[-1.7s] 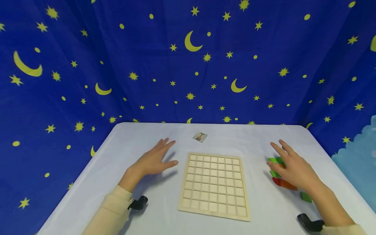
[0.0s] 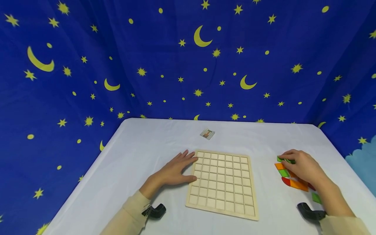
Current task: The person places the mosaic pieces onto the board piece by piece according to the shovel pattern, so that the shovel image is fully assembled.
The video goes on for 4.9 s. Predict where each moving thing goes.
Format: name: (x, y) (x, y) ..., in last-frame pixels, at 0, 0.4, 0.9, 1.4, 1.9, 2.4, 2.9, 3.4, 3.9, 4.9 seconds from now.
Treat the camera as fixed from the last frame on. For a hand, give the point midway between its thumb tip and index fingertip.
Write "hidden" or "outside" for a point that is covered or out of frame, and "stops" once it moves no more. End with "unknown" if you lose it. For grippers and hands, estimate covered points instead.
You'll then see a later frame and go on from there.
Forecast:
green square tile: (281, 159) (279, 159) (279, 159) (269, 157) (257, 155) (247, 154) (242, 154) (236, 153) (230, 152) (218, 154)
right hand: (278, 162) (278, 161) (277, 161) (267, 158) (255, 155) (245, 155) (240, 154) (234, 152) (228, 152) (216, 154)

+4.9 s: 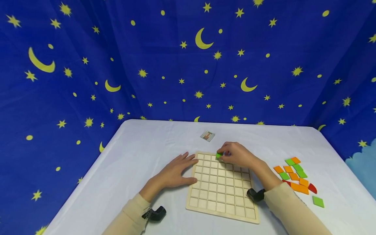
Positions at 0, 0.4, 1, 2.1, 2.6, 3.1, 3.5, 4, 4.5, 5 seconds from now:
right hand: (217, 156) (213, 158) (212, 159) (223, 156) (238, 153) (253, 156) (264, 157) (280, 159) (287, 162) (286, 164)

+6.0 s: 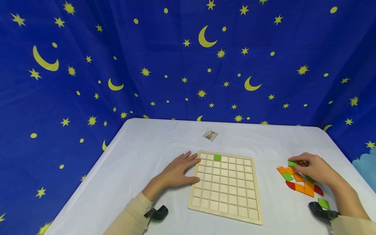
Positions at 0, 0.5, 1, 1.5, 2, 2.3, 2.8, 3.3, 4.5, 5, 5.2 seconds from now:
green square tile: (293, 164) (292, 164) (289, 162) (280, 158) (273, 155) (268, 156) (258, 155) (251, 156) (232, 156) (227, 157) (224, 158)
right hand: (289, 166) (288, 166) (287, 163) (277, 160) (270, 157) (265, 157) (256, 156) (248, 157) (229, 157) (224, 158) (221, 159)

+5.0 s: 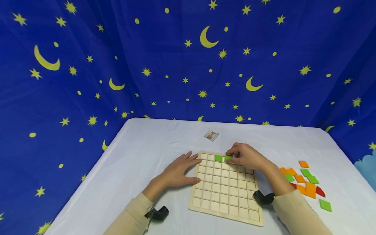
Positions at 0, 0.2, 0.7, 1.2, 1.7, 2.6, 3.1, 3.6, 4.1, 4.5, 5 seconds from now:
right hand: (225, 158) (222, 160) (223, 160) (223, 160) (233, 158) (259, 165) (274, 173) (284, 177) (281, 176) (284, 178) (286, 179)

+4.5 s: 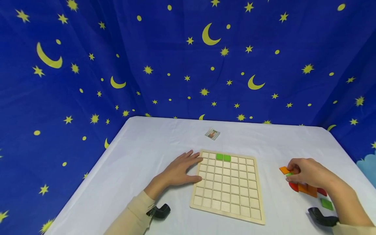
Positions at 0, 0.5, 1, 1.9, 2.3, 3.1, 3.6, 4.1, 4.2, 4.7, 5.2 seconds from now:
green square tile: (289, 174) (291, 175) (294, 176) (287, 171) (281, 167) (265, 161) (257, 159) (250, 159) (248, 159) (242, 158) (236, 159)
right hand: (285, 177) (288, 177) (289, 179) (282, 174) (277, 169) (261, 162) (253, 161) (246, 160) (244, 159) (238, 159) (232, 160)

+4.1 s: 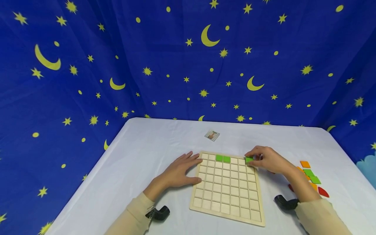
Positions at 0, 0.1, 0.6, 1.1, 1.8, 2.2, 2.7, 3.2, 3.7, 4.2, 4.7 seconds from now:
green square tile: (249, 160) (248, 160) (241, 159) (236, 160) stops
orange square tile: (275, 171) (275, 171) (275, 171) (275, 171) (275, 171) (275, 171) (275, 171) (275, 171) (274, 169) (273, 169) (268, 167)
right hand: (245, 161) (244, 160) (238, 160) (231, 161) (232, 160) (240, 161) (257, 162) (272, 165) (273, 168) (270, 171) (265, 168)

